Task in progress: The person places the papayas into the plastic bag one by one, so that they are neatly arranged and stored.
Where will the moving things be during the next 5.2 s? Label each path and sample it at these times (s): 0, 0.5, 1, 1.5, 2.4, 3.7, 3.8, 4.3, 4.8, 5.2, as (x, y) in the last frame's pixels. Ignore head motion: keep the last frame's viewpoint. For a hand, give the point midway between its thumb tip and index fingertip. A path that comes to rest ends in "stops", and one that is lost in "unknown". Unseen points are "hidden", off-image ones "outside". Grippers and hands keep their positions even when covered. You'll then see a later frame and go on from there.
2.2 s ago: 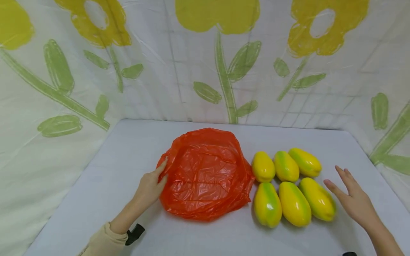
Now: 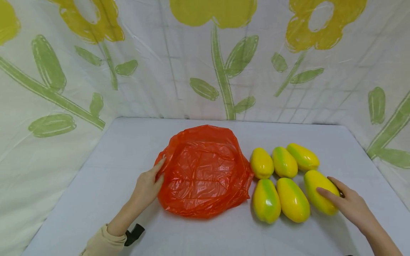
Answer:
yellow-green papaya: (322, 192) (318, 183) (311, 176) (300, 168) (266, 156) (212, 154) (207, 155) (196, 153) (191, 154) (188, 155)
right hand: (324, 181) (320, 171) (314, 165) (302, 158) (267, 145) (209, 145) (205, 146) (195, 145) (190, 146) (187, 148)

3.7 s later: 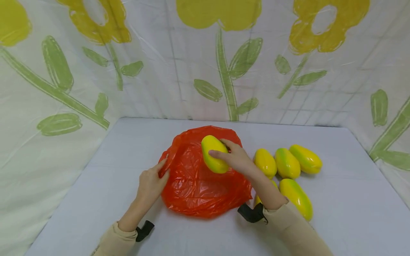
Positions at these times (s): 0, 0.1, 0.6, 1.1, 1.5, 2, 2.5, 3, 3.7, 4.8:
yellow-green papaya: (215, 154) (211, 155) (199, 153) (194, 154) (192, 155) (189, 154) stops
right hand: (212, 145) (208, 146) (198, 146) (193, 146) (190, 148) (188, 148) (188, 148) (189, 147) (192, 147) (204, 163)

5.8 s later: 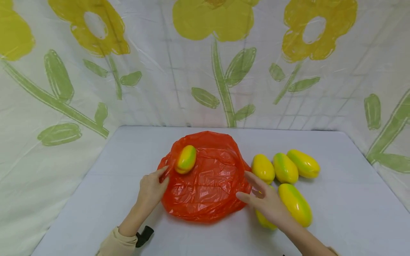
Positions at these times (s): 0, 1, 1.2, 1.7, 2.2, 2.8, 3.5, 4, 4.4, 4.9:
right hand: (238, 180) (277, 187) (285, 187) (299, 187) (300, 187) (297, 190) (294, 192) (293, 193) stops

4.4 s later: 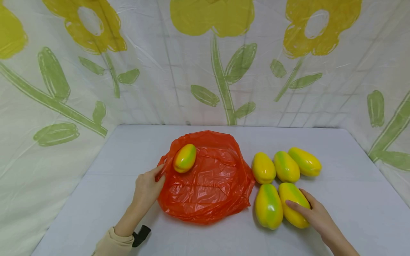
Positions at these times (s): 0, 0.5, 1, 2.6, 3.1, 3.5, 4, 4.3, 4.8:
yellow-green papaya: (295, 205) (294, 205) (296, 205) hidden hidden hidden hidden (296, 191) (295, 190)

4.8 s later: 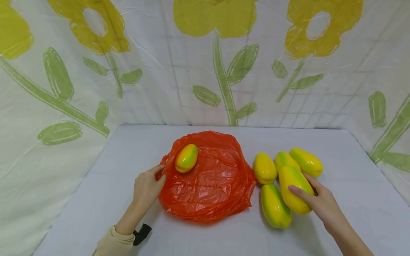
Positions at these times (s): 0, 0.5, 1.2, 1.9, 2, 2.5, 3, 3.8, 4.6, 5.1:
yellow-green papaya: (297, 190) (288, 185) (281, 181) (268, 173) (268, 172) (258, 162) (247, 161) (227, 156) (212, 155) (208, 157)
right hand: (295, 177) (287, 174) (279, 170) (267, 163) (266, 162) (255, 153) (243, 151) (223, 149) (206, 148) (203, 150)

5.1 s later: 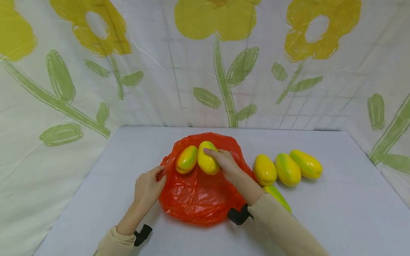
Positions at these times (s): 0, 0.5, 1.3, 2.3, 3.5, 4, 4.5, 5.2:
right hand: (203, 151) (204, 150) (204, 153) (202, 151) (205, 149) (214, 144) (220, 138) (226, 136)

